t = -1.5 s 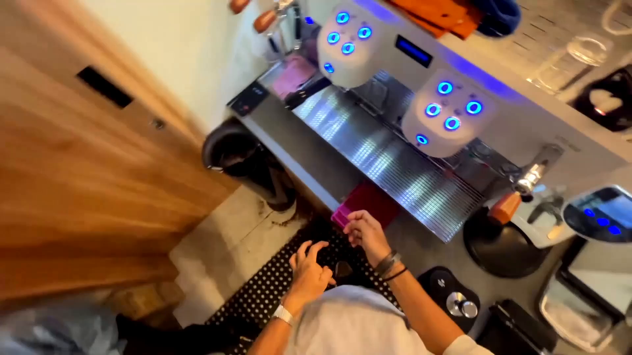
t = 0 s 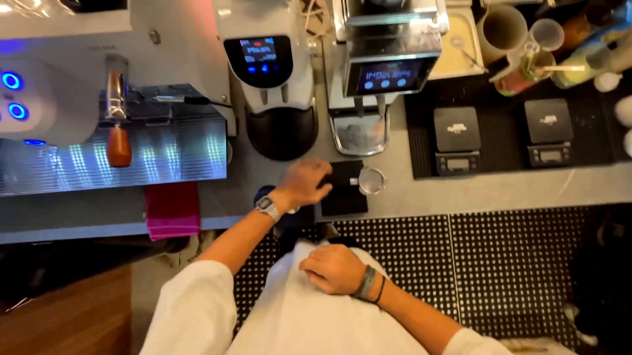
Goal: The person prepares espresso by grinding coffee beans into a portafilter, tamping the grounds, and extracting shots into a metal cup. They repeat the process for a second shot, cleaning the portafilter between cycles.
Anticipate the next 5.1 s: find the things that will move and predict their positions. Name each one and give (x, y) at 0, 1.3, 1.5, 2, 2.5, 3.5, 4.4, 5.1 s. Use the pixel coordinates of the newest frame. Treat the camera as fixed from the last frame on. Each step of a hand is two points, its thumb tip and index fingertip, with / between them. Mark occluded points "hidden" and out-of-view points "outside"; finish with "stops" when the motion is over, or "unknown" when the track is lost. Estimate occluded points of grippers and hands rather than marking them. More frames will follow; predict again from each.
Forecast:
wooden brush with orange tip: hidden hidden hidden hidden hidden outside (397, 165) (335, 281)
left hand: (331, 186)/(328, 171) (332, 242)/(334, 239) (336, 259)/(336, 255) (305, 325)/(291, 325) (244, 321)/(241, 329) outside/(179, 347) (368, 257)/(369, 255) (323, 295)/(326, 293)
right hand: (305, 272)/(306, 270) (402, 207)/(403, 202) (409, 189)/(411, 186) (288, 254)/(295, 253) (174, 153)/(173, 148) (204, 350)/(220, 343) (393, 179)/(377, 172) (344, 279)/(336, 275)

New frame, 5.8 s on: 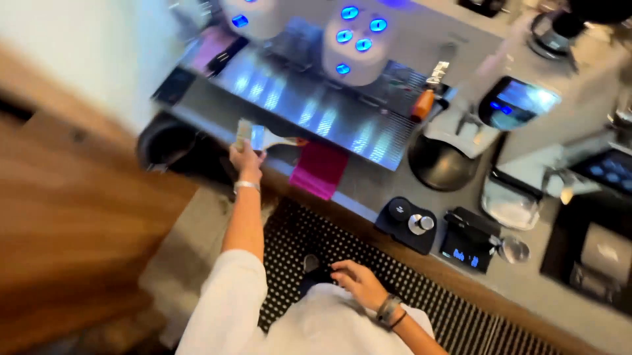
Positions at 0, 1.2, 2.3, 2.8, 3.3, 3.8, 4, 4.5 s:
portafilter with black handle: (501, 244) (501, 244) (501, 244) (501, 244) (507, 243) (439, 178) (453, 145) (457, 132)
left hand: (245, 138)/(245, 143) (436, 308)/(432, 299) outside (453, 285)/(451, 282) (487, 239)/(494, 225) (435, 206)/(425, 194) (447, 165)/(434, 157) (456, 149)/(446, 136)
right hand: (336, 273)/(331, 268) (507, 327)/(520, 322) (520, 337)/(525, 325) (455, 342)/(451, 347) (525, 156)/(563, 122) (511, 118)/(558, 77) (497, 178)/(504, 157) (536, 276)/(530, 268)

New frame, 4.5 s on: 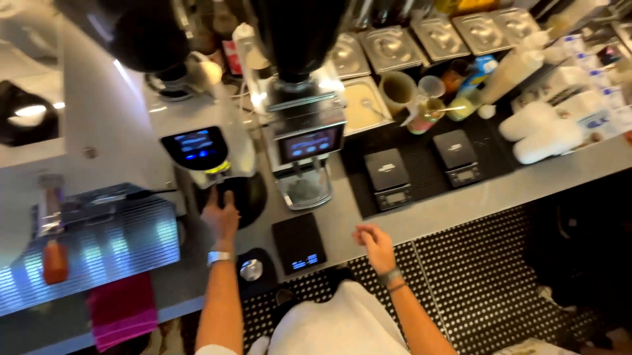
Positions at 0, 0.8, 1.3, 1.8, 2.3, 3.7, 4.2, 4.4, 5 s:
translucent plastic pitcher: (398, 93) (397, 94) (412, 111) (434, 143) (247, 279) (122, 221) stops
left hand: (228, 192)/(215, 185) (369, 244)/(368, 240) (396, 242)/(386, 255) (386, 254)/(401, 254) (255, 339)/(263, 347) (228, 208)/(215, 209) (225, 187)/(216, 189) stops
right hand: (363, 232)/(357, 228) (406, 112)/(413, 118) (425, 129)/(432, 137) (465, 167)/(475, 167) (292, 275)/(297, 269) (319, 247)/(313, 244) (338, 218)/(337, 215) stops

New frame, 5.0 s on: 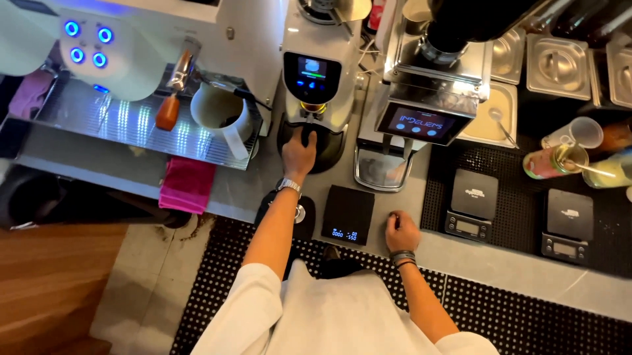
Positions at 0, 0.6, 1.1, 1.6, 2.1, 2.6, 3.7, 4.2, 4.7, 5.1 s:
left hand: (310, 132)/(304, 129) (311, 133)/(302, 130) (309, 132)/(303, 129) (311, 131)/(302, 130) (313, 132)/(301, 131) (312, 132)/(301, 130) (312, 131)/(301, 130) (312, 132)/(302, 129) (314, 125)/(304, 126) (313, 134)/(301, 143)
right hand: (394, 214)/(394, 213) (393, 215)/(393, 213) (394, 215)/(393, 214) (393, 215)/(393, 213) (392, 215)/(393, 213) (378, 240)/(377, 242) (396, 232)/(390, 227) (388, 233)/(387, 228) (389, 231)/(388, 228) (422, 227)/(414, 215)

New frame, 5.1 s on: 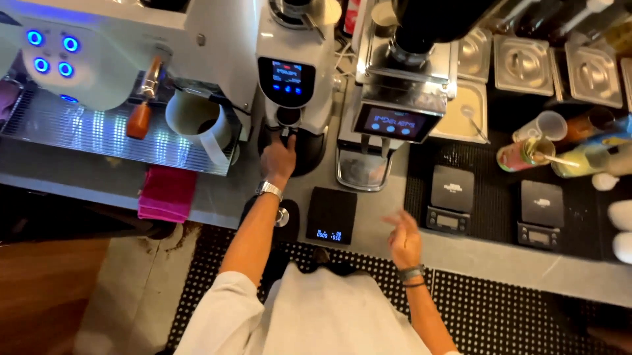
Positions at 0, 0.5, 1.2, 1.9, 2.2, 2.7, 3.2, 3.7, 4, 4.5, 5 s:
portafilter with black handle: (287, 122) (347, 194) (352, 210) (352, 211) (352, 219) (301, 189) (289, 121) stops
left hand: (292, 137)/(281, 145) (340, 206)/(328, 194) (337, 193)/(331, 174) (345, 220)/(333, 203) (341, 233)/(329, 220) (293, 206)/(284, 198) (291, 136)/(277, 133) (292, 134)/(282, 135) (294, 134)/(280, 129) stops
right hand: (403, 223)/(395, 212) (388, 207)/(379, 195) (401, 256)/(400, 247) (384, 247)/(379, 237) (424, 184)/(386, 179) (325, 132)/(311, 138) (290, 92)/(302, 55) (291, 94)/(302, 56) (290, 97)/(305, 54) (328, 197)/(319, 196) (328, 210)/(334, 174)

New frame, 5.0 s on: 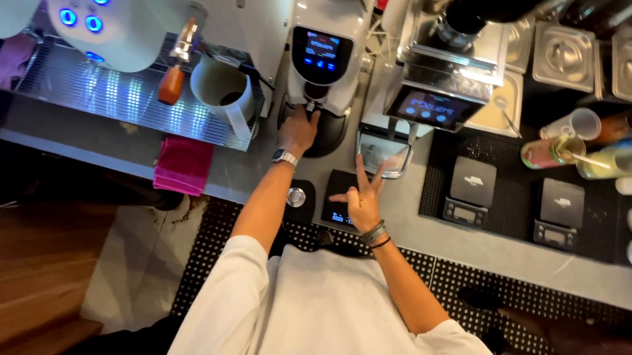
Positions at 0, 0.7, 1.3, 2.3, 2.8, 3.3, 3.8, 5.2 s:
portafilter with black handle: (314, 99) (373, 199) (372, 197) (346, 220) (290, 232) (287, 232) (278, 238) (259, 226)
silver tamper: (295, 197) (295, 197) (295, 197) (295, 197) (295, 197) (295, 197) (295, 197) (267, 213)
left hand: (317, 112)/(298, 107) (365, 206)/(355, 190) (351, 181)/(348, 162) (339, 239)/(322, 230) (288, 250)/(278, 247) (280, 255)/(272, 250) (269, 263)/(268, 246) (257, 248)/(259, 233)
right hand: (350, 194)/(359, 157) (405, 203)/(386, 198) (406, 243)/(406, 236) (414, 157)/(369, 163) (320, 168)/(282, 190) (340, 225)/(343, 210) (325, 229)/(339, 212) (270, 214)/(278, 206)

